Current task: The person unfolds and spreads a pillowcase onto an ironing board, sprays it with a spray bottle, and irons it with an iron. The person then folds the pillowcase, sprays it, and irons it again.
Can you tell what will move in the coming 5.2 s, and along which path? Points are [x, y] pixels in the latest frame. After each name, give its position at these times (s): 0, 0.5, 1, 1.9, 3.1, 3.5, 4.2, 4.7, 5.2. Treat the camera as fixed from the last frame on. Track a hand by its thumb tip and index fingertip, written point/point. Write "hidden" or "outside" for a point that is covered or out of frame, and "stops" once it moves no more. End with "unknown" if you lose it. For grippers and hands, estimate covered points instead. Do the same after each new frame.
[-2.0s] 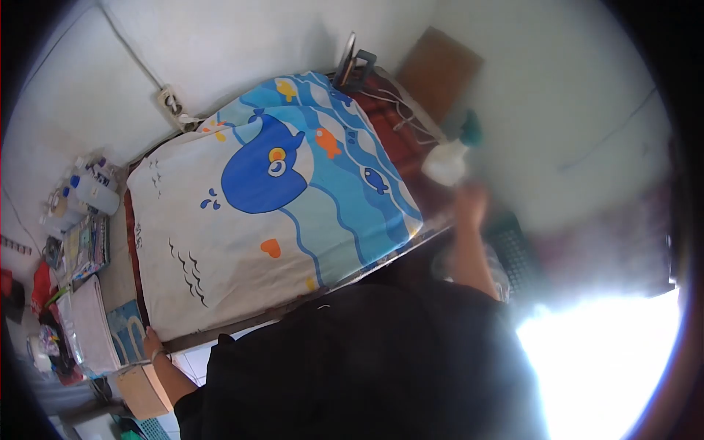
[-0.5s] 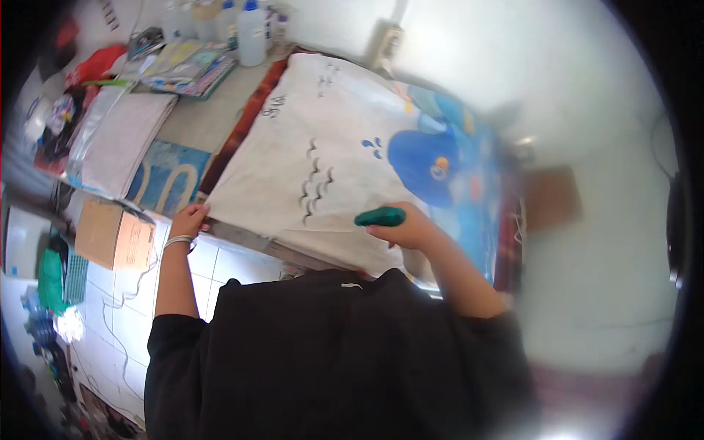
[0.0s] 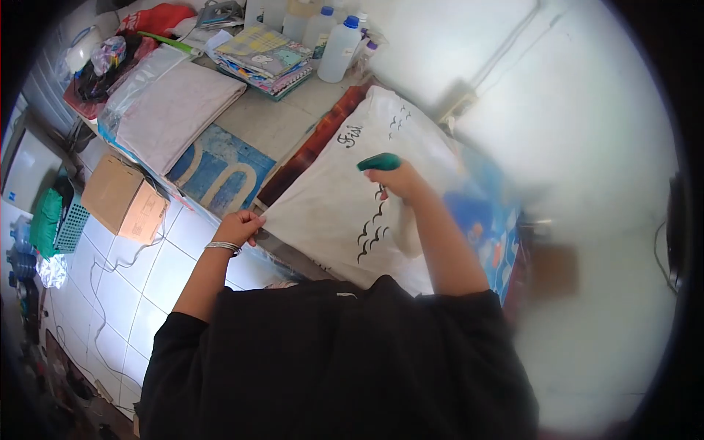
whale-print pillowcase: [405, 209] [411, 207] [417, 218] [415, 226] stops
white spray bottle with green trigger: [398, 203] [450, 210] [482, 282] [517, 346] hidden hidden [527, 329] stops
clothes iron: [530, 225] [530, 225] [530, 225] [530, 225] [535, 225] [542, 237] [425, 309] [383, 266] [378, 285]
left hand: [265, 219]/[258, 228] [264, 221]/[257, 228] [262, 220]/[255, 226] [400, 232]/[402, 206] [431, 248]/[430, 222] [424, 247]/[425, 220] [295, 212]/[293, 188] [286, 211]/[284, 187] unknown
right hand: [367, 174]/[368, 172] [445, 169]/[442, 166] [489, 241]/[490, 236] [530, 321]/[531, 315] [539, 220]/[539, 216] [545, 228]/[546, 222] [423, 315]/[437, 309] [376, 266]/[393, 260] [371, 290]/[391, 282]

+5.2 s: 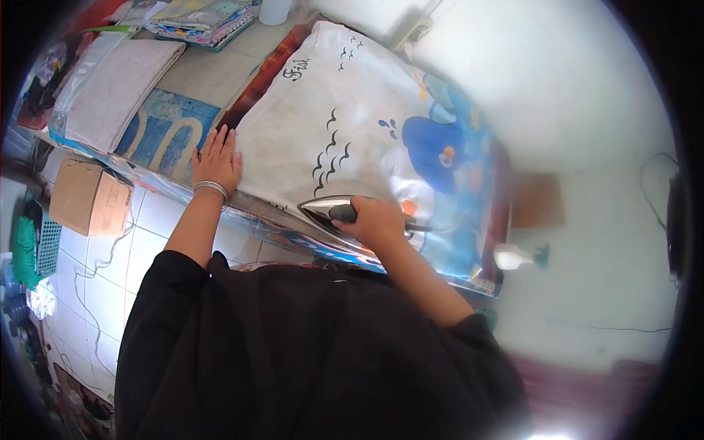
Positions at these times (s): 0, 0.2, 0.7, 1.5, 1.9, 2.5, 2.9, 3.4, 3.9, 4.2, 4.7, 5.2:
clothes iron: [345, 217] [353, 215] [439, 250] [490, 259] [504, 267] [511, 263] [501, 251] [503, 231] [510, 206] [499, 202] [514, 187] [494, 172]
right hand: [338, 221]/[359, 211] [345, 216]/[367, 209] [432, 249]/[446, 239] [468, 255]/[479, 246] [471, 268]/[480, 262] [482, 253]/[489, 251] [469, 244]/[476, 237] [484, 220]/[491, 216] [497, 193]/[502, 188] [481, 190]/[487, 189] [506, 178]/[512, 178] [477, 165]/[483, 163]

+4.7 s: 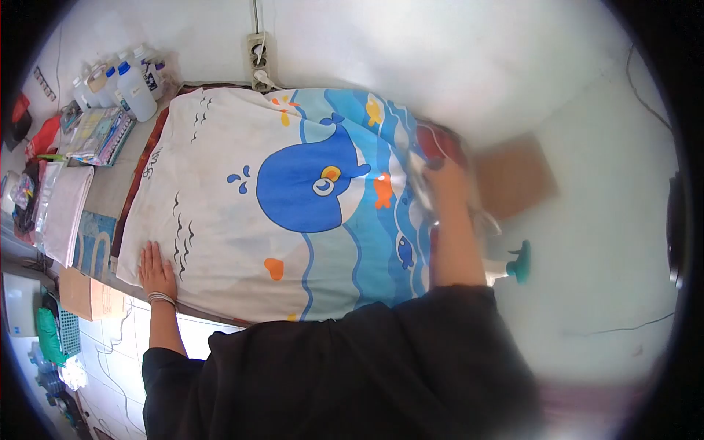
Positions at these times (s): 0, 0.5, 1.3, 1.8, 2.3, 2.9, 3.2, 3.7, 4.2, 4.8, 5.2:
whale-print pillowcase: [275, 203] [275, 203] [275, 203] [275, 203] [275, 203] [275, 203] [275, 203] [275, 203] [229, 205] [160, 215] [113, 233]
clothes iron: [427, 184] [369, 186] [358, 216] [302, 283] [321, 289] [337, 234] [402, 213] [261, 224] [156, 276] [117, 266] [114, 269]
right hand: [430, 171]/[444, 167] [365, 176]/[381, 167] [357, 210]/[372, 193] [301, 292]/[312, 270] [319, 296]/[330, 279] [330, 231]/[349, 212] [394, 201]/[410, 192] [253, 216]/[267, 199] [151, 277]/[161, 261] [113, 268]/[121, 253] [110, 272]/[116, 257]

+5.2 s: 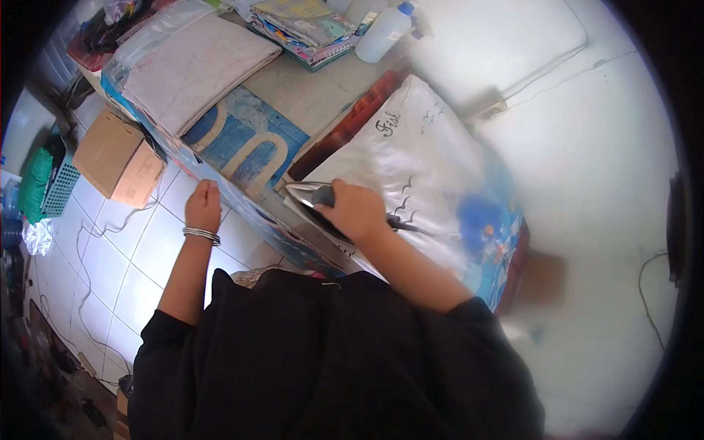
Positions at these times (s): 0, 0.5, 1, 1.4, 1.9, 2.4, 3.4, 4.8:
whale-print pillowcase: [424, 192] [424, 192] [424, 192] [417, 209] [420, 200] stops
clothes iron: [327, 206] [339, 230] [381, 240] [393, 160] [388, 137] [389, 111] [402, 97] [436, 193]
left hand: [214, 182]/[217, 189] [204, 179]/[210, 188] [297, 194]/[287, 195] [296, 198]/[287, 199] [336, 218]/[338, 184] [336, 216]/[337, 185] [335, 220]/[337, 187] [339, 214]/[337, 180]
right hand: [320, 206]/[338, 195] [332, 237]/[350, 225] [379, 240]/[399, 233] [391, 155]/[407, 149] [385, 136]/[400, 124] [388, 108]/[396, 98] [401, 93]/[412, 90] [437, 182]/[451, 185]

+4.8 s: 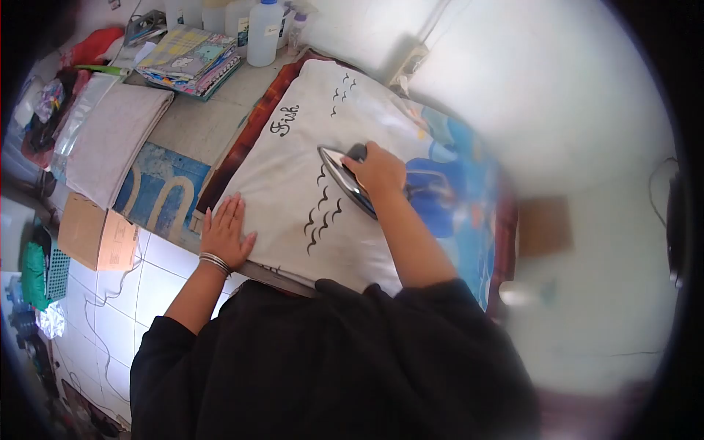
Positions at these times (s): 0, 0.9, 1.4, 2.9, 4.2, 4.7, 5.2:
whale-print pillowcase: [374, 198] [374, 198] [374, 198] [372, 184] [380, 195] [393, 185] [393, 185]
clothes iron: [352, 176] [387, 185] [384, 120] [404, 161] [505, 208] [519, 217] [523, 186]
left hand: [252, 234]/[240, 200] [299, 153]/[284, 129] [279, 124]/[265, 118] [267, 119]/[258, 125] [284, 100]/[272, 101] [290, 120]/[282, 100] [288, 224]/[275, 194]
right hand: [348, 163]/[369, 159] [376, 184]/[391, 171] [382, 113]/[395, 110] [400, 170]/[416, 166] [500, 204]/[513, 202] [521, 224]/[524, 222] [522, 194]/[522, 194]

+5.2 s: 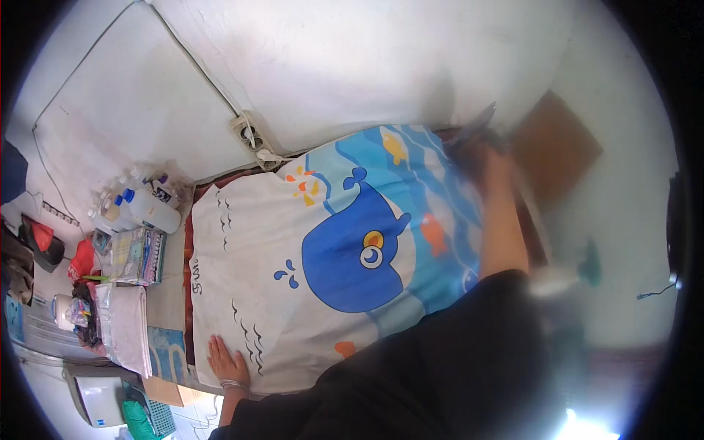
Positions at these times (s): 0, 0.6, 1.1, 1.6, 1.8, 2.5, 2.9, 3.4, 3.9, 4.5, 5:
whale-print pillowcase: [319, 258] [319, 258] [331, 277] [310, 320] [324, 315] [334, 297] [321, 282] [320, 271] [338, 281] [341, 283] [335, 277]
white spray bottle with green trigger: [561, 277] [561, 277] [561, 277] [561, 277] [561, 277] [561, 277] [561, 277] [561, 277] [561, 277] [561, 277] [450, 258]
clothes iron: [475, 134] [459, 128] stops
left hand: [237, 354]/[217, 338] [216, 349]/[199, 341] [203, 354]/[198, 352] [172, 372]/[171, 368] [195, 390]/[193, 388] [209, 363]/[201, 355] [209, 269]/[201, 260] [195, 213]/[187, 214] [190, 216]/[187, 223] [185, 212]/[184, 216] [186, 213]/[185, 213]
right hand: [486, 142]/[490, 139] [479, 241]/[487, 228] [481, 343]/[498, 335] [515, 348]/[527, 327] [507, 353]/[518, 334] [491, 294]/[497, 281] [414, 228]/[416, 210] [394, 173]/[395, 158] [436, 214]/[439, 209] [568, 235]/[580, 228] [459, 217]/[453, 207]

